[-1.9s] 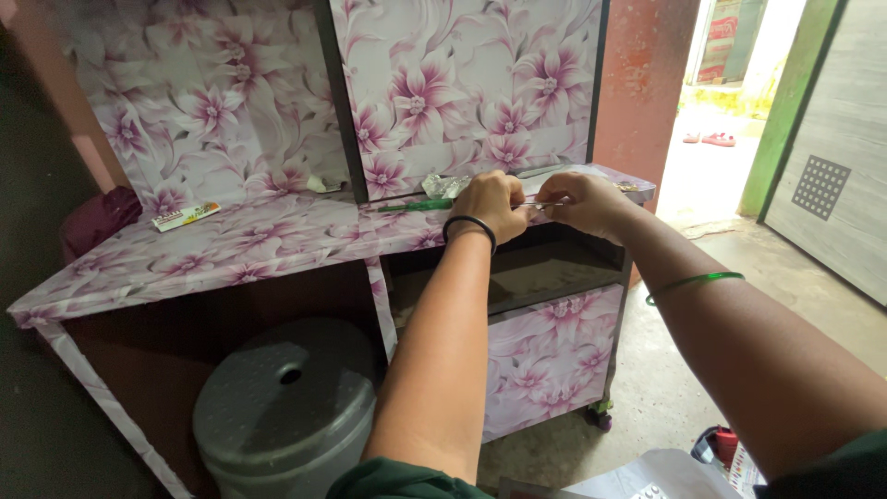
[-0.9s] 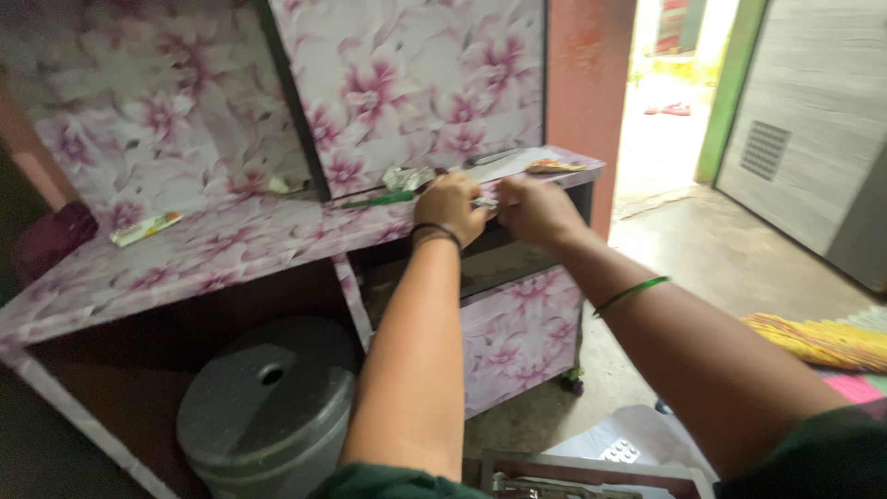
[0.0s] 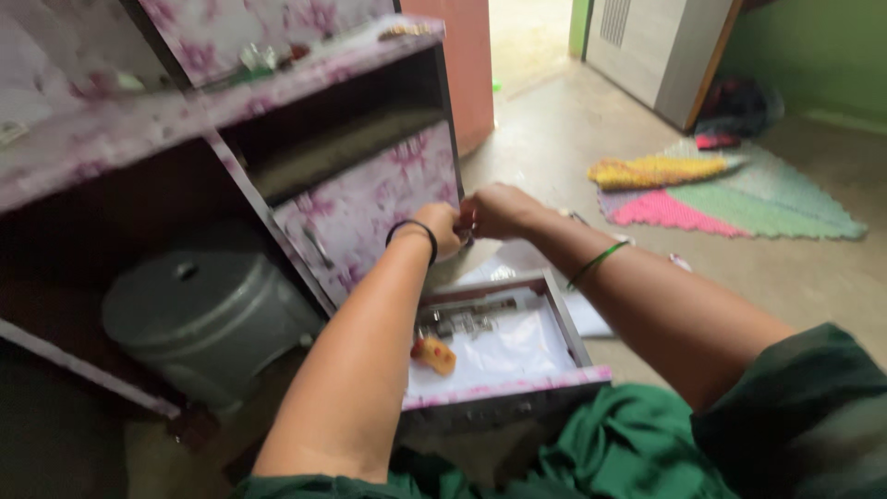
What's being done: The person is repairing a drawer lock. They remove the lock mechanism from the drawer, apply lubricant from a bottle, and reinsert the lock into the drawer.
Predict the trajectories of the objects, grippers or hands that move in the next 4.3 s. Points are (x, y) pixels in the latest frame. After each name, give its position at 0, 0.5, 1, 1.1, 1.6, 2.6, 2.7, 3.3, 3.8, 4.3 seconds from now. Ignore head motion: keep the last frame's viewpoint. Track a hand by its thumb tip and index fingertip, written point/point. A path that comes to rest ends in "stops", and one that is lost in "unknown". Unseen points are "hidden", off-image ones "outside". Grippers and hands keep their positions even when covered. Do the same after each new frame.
small silver metal latch piece: (464, 230) (469, 300) (463, 352) (455, 342) (422, 309) hidden hidden hidden hidden hidden
left hand: (462, 237)/(461, 232) (457, 310)/(463, 307) (438, 357)/(443, 357) (430, 348)/(434, 344) (408, 322)/(406, 315) (429, 312)/(419, 313) (428, 319)/(419, 319) (400, 299)/(403, 289) (362, 229)/(363, 215) (261, 110)/(249, 107)
right hand: (475, 233)/(464, 224) (486, 300)/(477, 294) (478, 351)/(476, 350) (473, 342)/(471, 341) (439, 299)/(429, 292) (450, 319)/(439, 322) (452, 325)/(438, 329) (433, 304)/(407, 301) (402, 234)/(378, 211) (335, 126)/(314, 92)

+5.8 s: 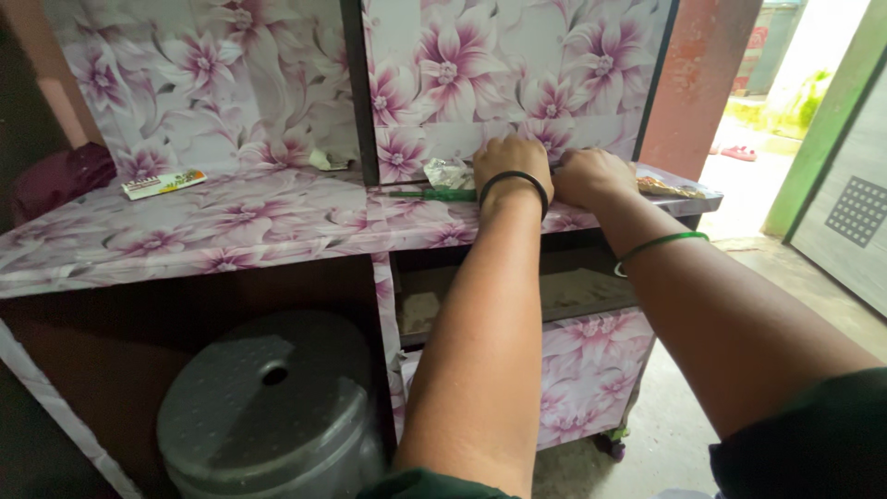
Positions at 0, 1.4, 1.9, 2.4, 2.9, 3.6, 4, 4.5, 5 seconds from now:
flat grey metal strip: hidden (561, 157) (556, 152) (560, 150) (563, 146) (604, 200) (635, 243) outside outside
left hand: (531, 172)/(530, 161) (526, 171)/(529, 156) (533, 159)/(536, 142) (538, 154)/(541, 138) (532, 154)/(534, 141) (561, 155)/(567, 141) (597, 250)/(597, 231) (792, 482)/(775, 445) outside
right hand: (554, 174)/(563, 163) (579, 158)/(566, 144) (549, 163)/(551, 147) (565, 156)/(561, 135) (574, 154)/(559, 136) (575, 162)/(580, 142) (631, 256)/(632, 225) outside/(856, 469) outside

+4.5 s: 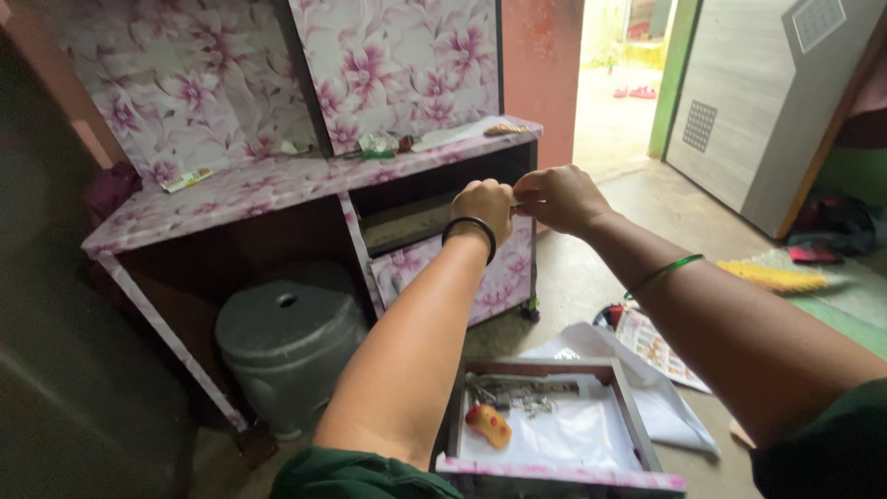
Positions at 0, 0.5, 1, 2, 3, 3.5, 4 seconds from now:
flat grey metal strip: (514, 202) (553, 467) (547, 430) (539, 387) hidden hidden hidden
left hand: (509, 213)/(504, 203) (539, 330)/(543, 324) (533, 408)/(531, 403) (529, 415)/(531, 401) (471, 355)/(472, 347) (449, 235)/(455, 223) (356, 180)/(349, 164)
right hand: (517, 211)/(519, 197) (553, 324)/(551, 322) (543, 399)/(538, 393) (554, 404)/(555, 398) (495, 347)/(490, 340) (467, 236)/(464, 230) (399, 182)/(401, 164)

